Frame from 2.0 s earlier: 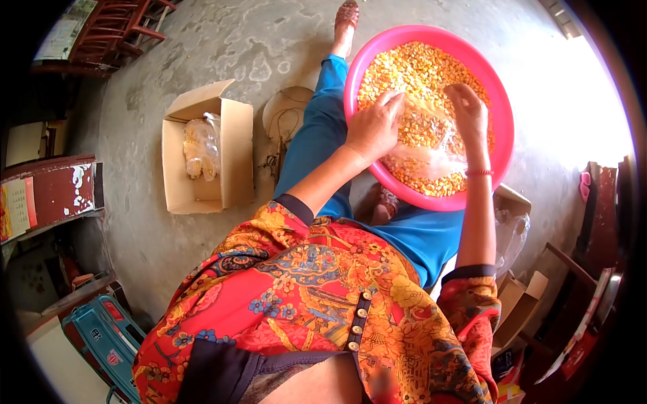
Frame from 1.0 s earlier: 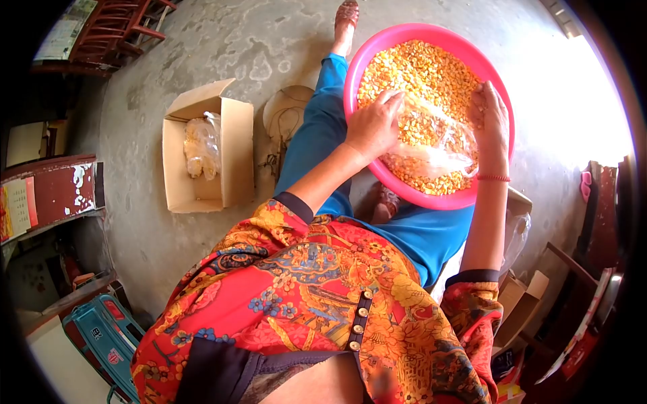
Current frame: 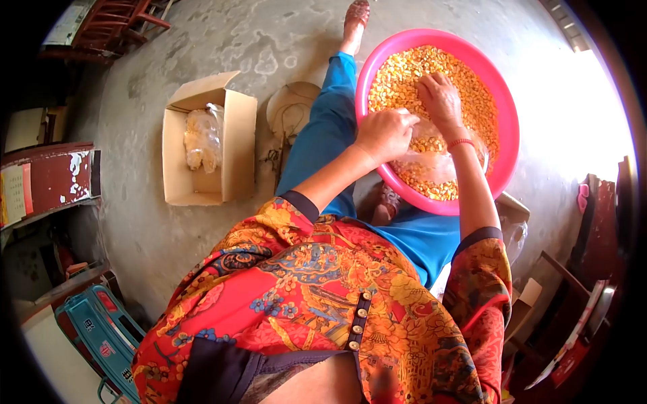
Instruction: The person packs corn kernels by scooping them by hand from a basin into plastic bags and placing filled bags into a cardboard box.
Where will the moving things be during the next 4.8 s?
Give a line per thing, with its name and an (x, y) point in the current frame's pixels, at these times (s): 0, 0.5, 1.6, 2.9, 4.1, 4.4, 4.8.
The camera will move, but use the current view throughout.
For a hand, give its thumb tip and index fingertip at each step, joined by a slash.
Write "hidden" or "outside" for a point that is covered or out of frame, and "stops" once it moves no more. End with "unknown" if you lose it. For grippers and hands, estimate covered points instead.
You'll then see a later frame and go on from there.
left hand: (410, 128)/(415, 124) (403, 122)/(414, 102) stops
right hand: (419, 84)/(421, 84) (468, 82)/(458, 90) (464, 114)/(465, 111) (469, 108)/(466, 102) (442, 97)/(433, 112) (467, 99)/(459, 101) (470, 123)/(471, 122)

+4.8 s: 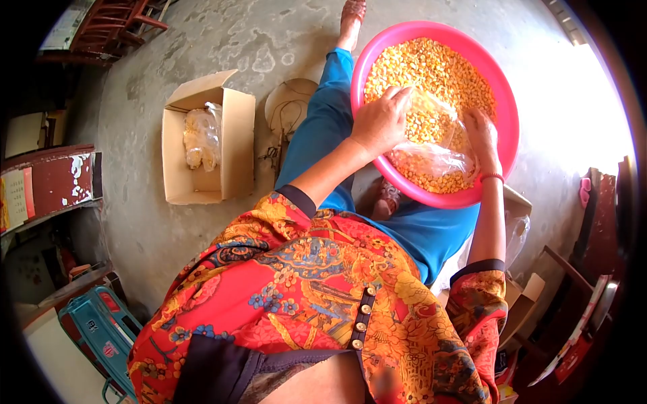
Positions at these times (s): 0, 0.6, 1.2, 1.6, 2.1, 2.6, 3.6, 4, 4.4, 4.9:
right hand: (468, 115)/(469, 114) (495, 95)/(486, 97) (467, 135)/(470, 125) (487, 124)/(480, 118) (481, 160)/(487, 169) (446, 107)/(444, 97) (446, 71)/(448, 68) (468, 62)/(457, 64) (438, 89)/(431, 85) (436, 68)/(444, 69)

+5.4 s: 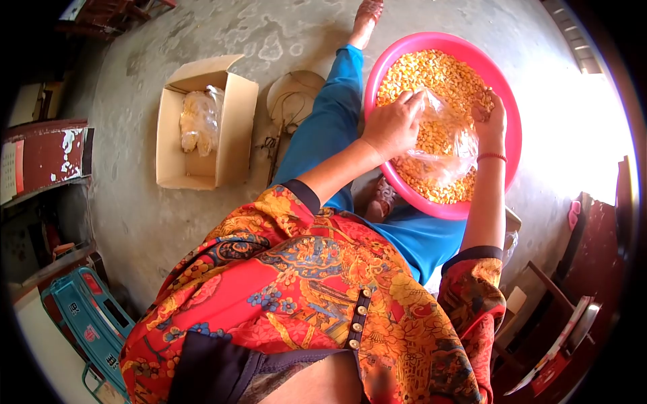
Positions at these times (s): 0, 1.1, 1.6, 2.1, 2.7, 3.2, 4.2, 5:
right hand: (489, 88)/(483, 86) (469, 98)/(475, 99) (464, 83)/(458, 84) (457, 108)/(446, 113) (480, 111)/(481, 112) (434, 79)/(440, 80) (470, 100)/(466, 101) (471, 82)/(463, 82)

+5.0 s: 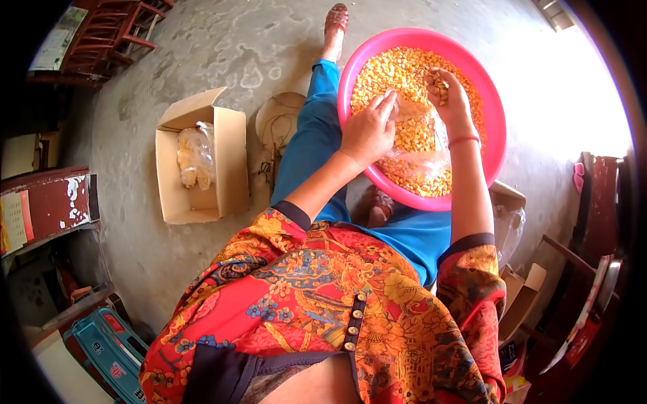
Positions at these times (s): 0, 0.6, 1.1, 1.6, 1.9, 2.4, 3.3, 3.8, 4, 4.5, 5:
clear plastic bag of corn kernels: (418, 138) (418, 139) (416, 140) (416, 138) (417, 139) (418, 137) (438, 102) stops
left hand: (390, 122)/(393, 94) (389, 122)/(394, 94) (389, 122)/(397, 98) (388, 123)/(397, 102) (388, 117)/(395, 96) (391, 107)/(394, 91) (394, 75)/(384, 50) (392, 79)/(392, 80) (389, 75)/(390, 76) (404, 95)/(405, 89) (386, 84)/(393, 78)
right hand: (439, 70)/(431, 71) (440, 97)/(429, 102) (404, 74)/(413, 79) (425, 74)/(419, 77) (411, 115)/(408, 118) (462, 135)/(459, 133) (500, 119)/(497, 103) (379, 154)/(373, 150) (361, 118)/(359, 114) (401, 157)/(405, 157) (411, 136)/(402, 149)

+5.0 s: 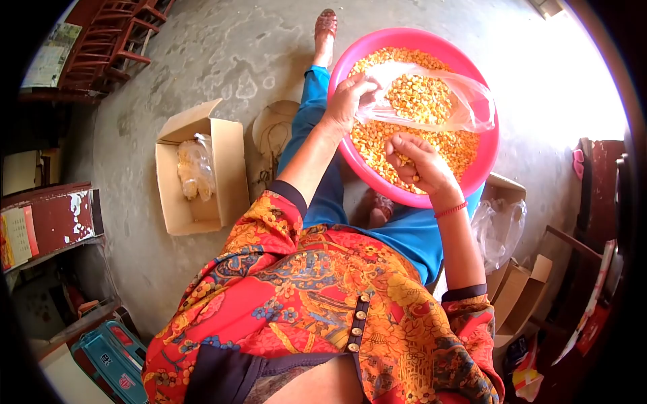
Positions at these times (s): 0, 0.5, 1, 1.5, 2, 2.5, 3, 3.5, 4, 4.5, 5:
clear plastic bag of corn kernels: (425, 99) (413, 97) (417, 92) (416, 97) (416, 99) (420, 94) stops
left hand: (373, 85)/(379, 79) (371, 73)/(378, 87) (375, 74)/(385, 77) (375, 75)/(384, 82) (374, 75)/(384, 79) (374, 75)/(384, 79) (369, 74)/(378, 75) (388, 86)/(387, 82) (375, 76)/(377, 73) stops
right hand: (399, 134)/(391, 147) (417, 75)/(406, 75) (455, 63)/(454, 54) (459, 102)/(461, 80) (446, 98)/(434, 92) (430, 126)/(420, 126) (398, 165)/(404, 163) (413, 135)/(415, 151) (418, 65)/(407, 70) (432, 146)/(434, 147) (371, 157)/(378, 155)

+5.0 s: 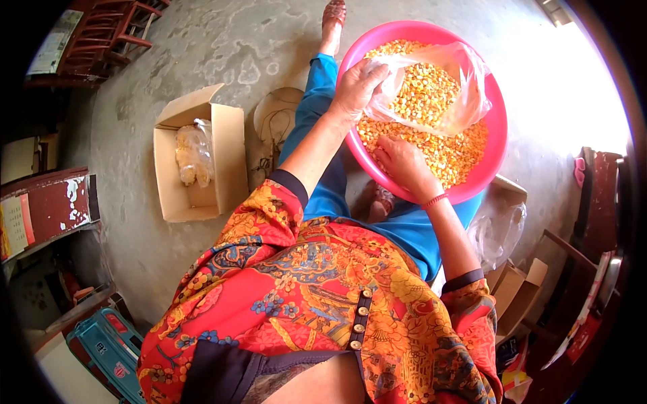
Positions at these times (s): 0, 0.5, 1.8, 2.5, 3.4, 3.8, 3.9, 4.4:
clear plastic bag of corn kernels: (429, 90) (428, 91) (425, 89) (425, 89) (430, 92) (447, 68) (452, 62) (445, 77)
left hand: (387, 68)/(390, 64) (387, 67)/(389, 65) (387, 70)/(390, 68) (388, 69)/(390, 67) (385, 61)/(388, 65) outside outside (399, 30)/(401, 21)
right hand: (378, 150)/(385, 149) (420, 132)/(412, 142) (381, 147)/(384, 147) (403, 124)/(402, 138) (494, 95)/(486, 88) (525, 60)/(514, 35) (532, 58)/(524, 31) (519, 115)/(516, 104)

